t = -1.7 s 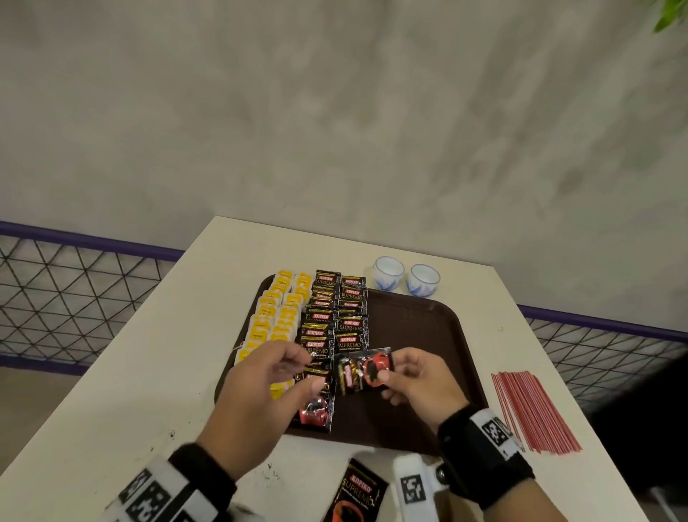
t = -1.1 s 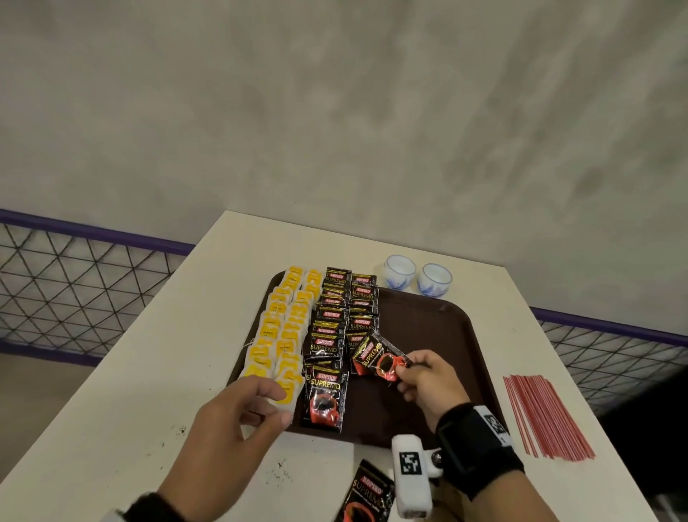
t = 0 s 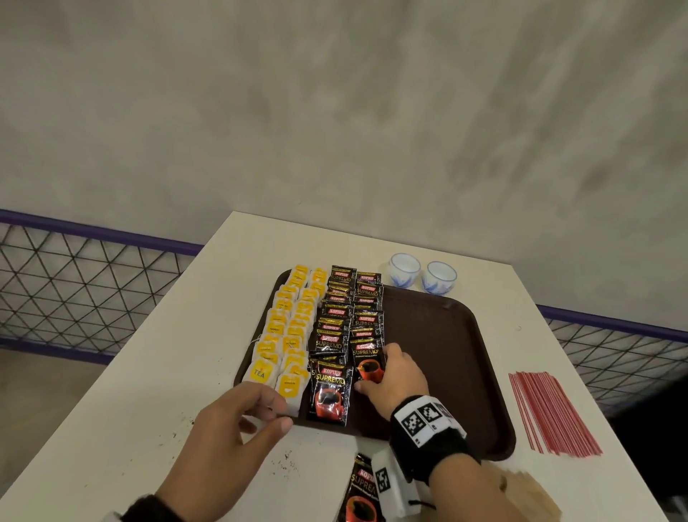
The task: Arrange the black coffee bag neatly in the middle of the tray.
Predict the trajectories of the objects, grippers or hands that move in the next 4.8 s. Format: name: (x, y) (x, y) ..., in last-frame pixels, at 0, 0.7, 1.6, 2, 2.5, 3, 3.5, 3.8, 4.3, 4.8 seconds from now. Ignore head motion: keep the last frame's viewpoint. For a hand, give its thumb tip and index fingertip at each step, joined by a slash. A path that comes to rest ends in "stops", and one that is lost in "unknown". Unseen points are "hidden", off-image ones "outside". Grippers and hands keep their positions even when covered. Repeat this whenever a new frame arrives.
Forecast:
black coffee bag: (369, 362) (372, 377) (372, 377) hidden hidden hidden hidden hidden hidden hidden
black coffee bag: (362, 494) (379, 507) (409, 409) (385, 363) hidden hidden hidden hidden hidden hidden
black coffee bag: hidden outside (350, 440) (372, 404) (373, 395) (370, 402) stops
left hand: (290, 423)/(288, 401) outside (335, 428)/(345, 400) (368, 388)/(375, 369) (373, 380)/(380, 350) (381, 387)/(375, 355) (367, 341)/(367, 338) (359, 344)/(366, 342) (342, 346)/(365, 324) (370, 338)/(370, 342)
right hand: (356, 380)/(381, 352) (374, 458)/(396, 430) (410, 408)/(409, 373) (383, 388)/(388, 364) (394, 375)/(391, 357) (396, 392)/(386, 378) (392, 404)/(383, 385) (399, 394)/(390, 374) (395, 396)/(379, 380) (405, 382)/(399, 371)

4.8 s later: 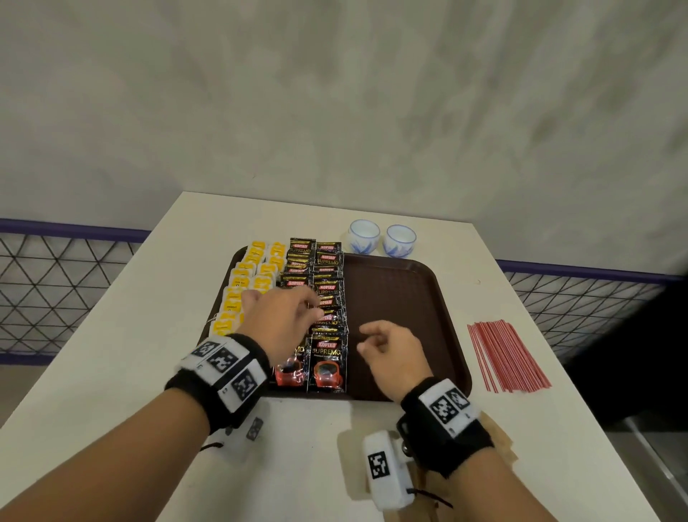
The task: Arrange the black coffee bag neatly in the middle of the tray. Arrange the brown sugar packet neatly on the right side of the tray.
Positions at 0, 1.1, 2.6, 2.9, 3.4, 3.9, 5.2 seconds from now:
brown sugar packet: hidden hidden (404, 375) (402, 345) (378, 265) (353, 262) (357, 251)
brown sugar packet: hidden hidden (304, 403) (296, 387) (313, 315) (309, 317) (336, 299)
left hand: (323, 302)/(323, 307) (419, 515)/(403, 437) (296, 409)/(306, 379) (294, 389)/(296, 370) (310, 319)/(317, 303) (306, 323)/(313, 301) (334, 307)/(331, 291)
right hand: (362, 342)/(356, 332) outside/(463, 484) (408, 409)/(419, 352) (414, 356)/(427, 327) (377, 260)/(375, 251) (356, 259)/(372, 242) (345, 297)/(343, 290)

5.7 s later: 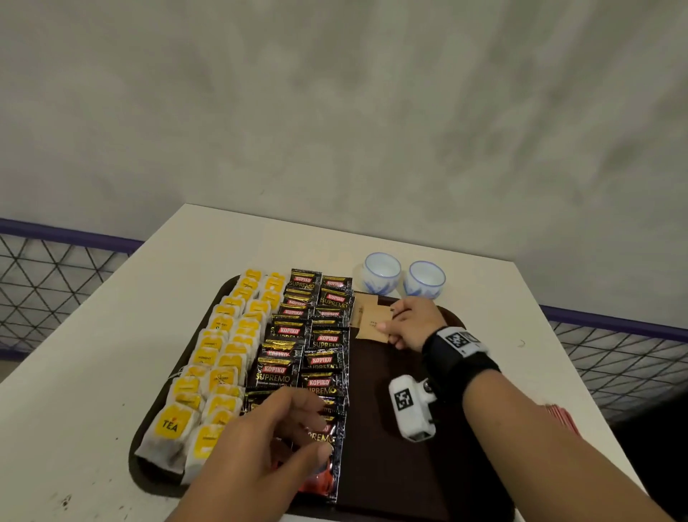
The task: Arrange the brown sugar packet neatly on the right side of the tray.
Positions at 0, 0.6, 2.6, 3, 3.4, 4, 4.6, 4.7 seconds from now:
brown sugar packet: hidden hidden hidden hidden hidden (352, 368) (367, 337) (366, 339)
brown sugar packet: hidden hidden hidden hidden hidden (327, 385) (299, 362) (299, 362)
left hand: (331, 452)/(332, 410) outside unknown
right hand: (378, 329)/(390, 317) (397, 348)/(411, 340) unknown

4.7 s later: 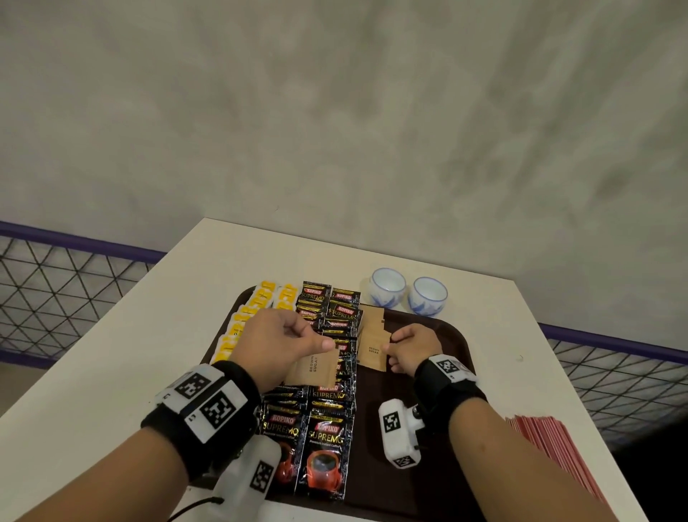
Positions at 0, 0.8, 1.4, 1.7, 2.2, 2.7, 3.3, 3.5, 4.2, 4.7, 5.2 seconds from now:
brown sugar packet: (314, 367) (371, 372) (376, 361) (375, 363) (374, 367) stops
left hand: (334, 340)/(313, 343) (365, 367)/(348, 362) (341, 360)/(324, 360) (340, 359)/(323, 360) (336, 359)/(318, 360) (334, 360)/(317, 361) (319, 360)/(302, 363) (326, 363)/(309, 364) outside outside outside
right hand: (385, 346)/(394, 341) (375, 357)/(373, 347) (378, 351)/(388, 341) (381, 354)/(391, 345) (371, 348)/(381, 334) (383, 342)/(388, 320) (392, 345)/(388, 326) (394, 367)/(388, 355) outside outside outside

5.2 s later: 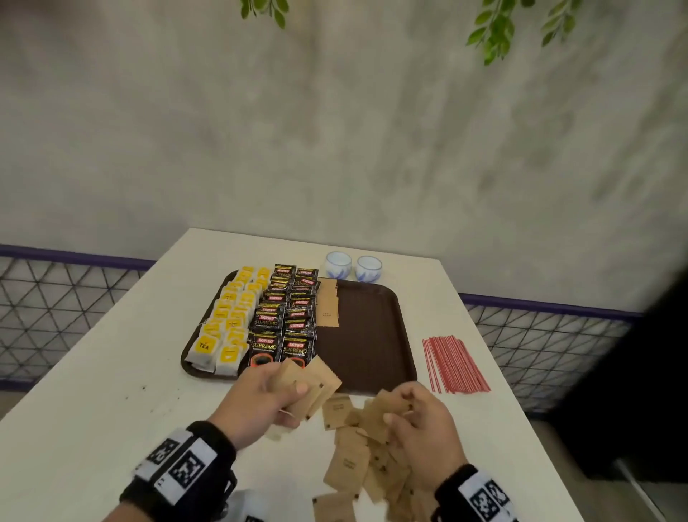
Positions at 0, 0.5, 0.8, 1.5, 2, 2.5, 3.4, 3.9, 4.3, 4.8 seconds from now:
brown sugar packet: (390, 407) (357, 340) (340, 318) (330, 321) (327, 320) (325, 318) hidden hidden hidden hidden
brown sugar packet: (321, 382) (299, 350) (285, 331) (290, 321) (296, 320) (347, 319) (331, 315) (321, 312) hidden hidden
brown sugar packet: (294, 386) (273, 358) (259, 337) (267, 329) (271, 325) (275, 331) (291, 328) (324, 343) (335, 332) (330, 333)
left hand: (306, 386)/(311, 380) (285, 357)/(285, 344) (277, 337)/(277, 331) (279, 327)/(280, 322) (286, 321)/(286, 314) (283, 324)/(286, 318) (295, 326)/(292, 319) (327, 352)/(326, 358) (328, 397)/(323, 384) (336, 416)/(331, 396)
right hand: (389, 420)/(384, 411) (364, 341)/(366, 327) (348, 315)/(347, 302) (336, 316)/(339, 305) (312, 292)/(308, 297) (354, 318)/(348, 310) (306, 321)/(303, 314) (326, 335)/(325, 326) (341, 335)/(338, 325) (332, 331)/(348, 323)

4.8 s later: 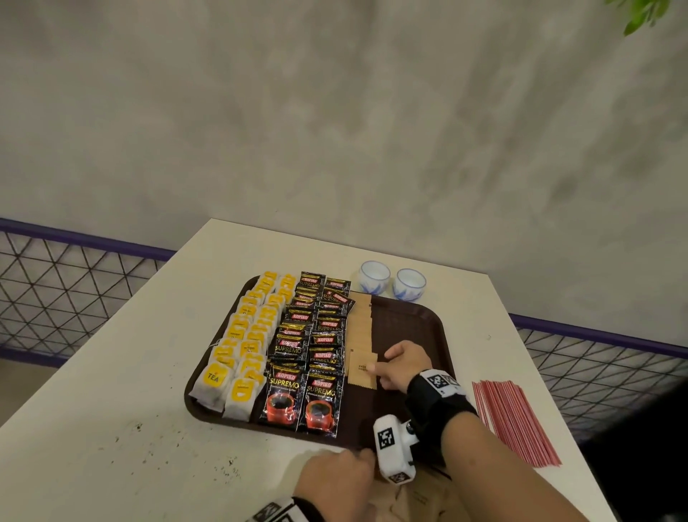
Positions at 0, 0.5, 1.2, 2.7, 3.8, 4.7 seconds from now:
brown sugar packet: hidden (361, 474) (300, 470) (359, 380) (364, 389) (364, 389)
left hand: (368, 496)/(361, 461) (364, 470)/(369, 476) (302, 476)/(319, 470) (325, 479)/(322, 438) outside/(405, 504) outside/(353, 519)
right hand: (365, 368)/(385, 359) (404, 399)/(404, 384) (378, 384)/(379, 364) (362, 385)/(353, 349) (459, 511)/(438, 441) outside

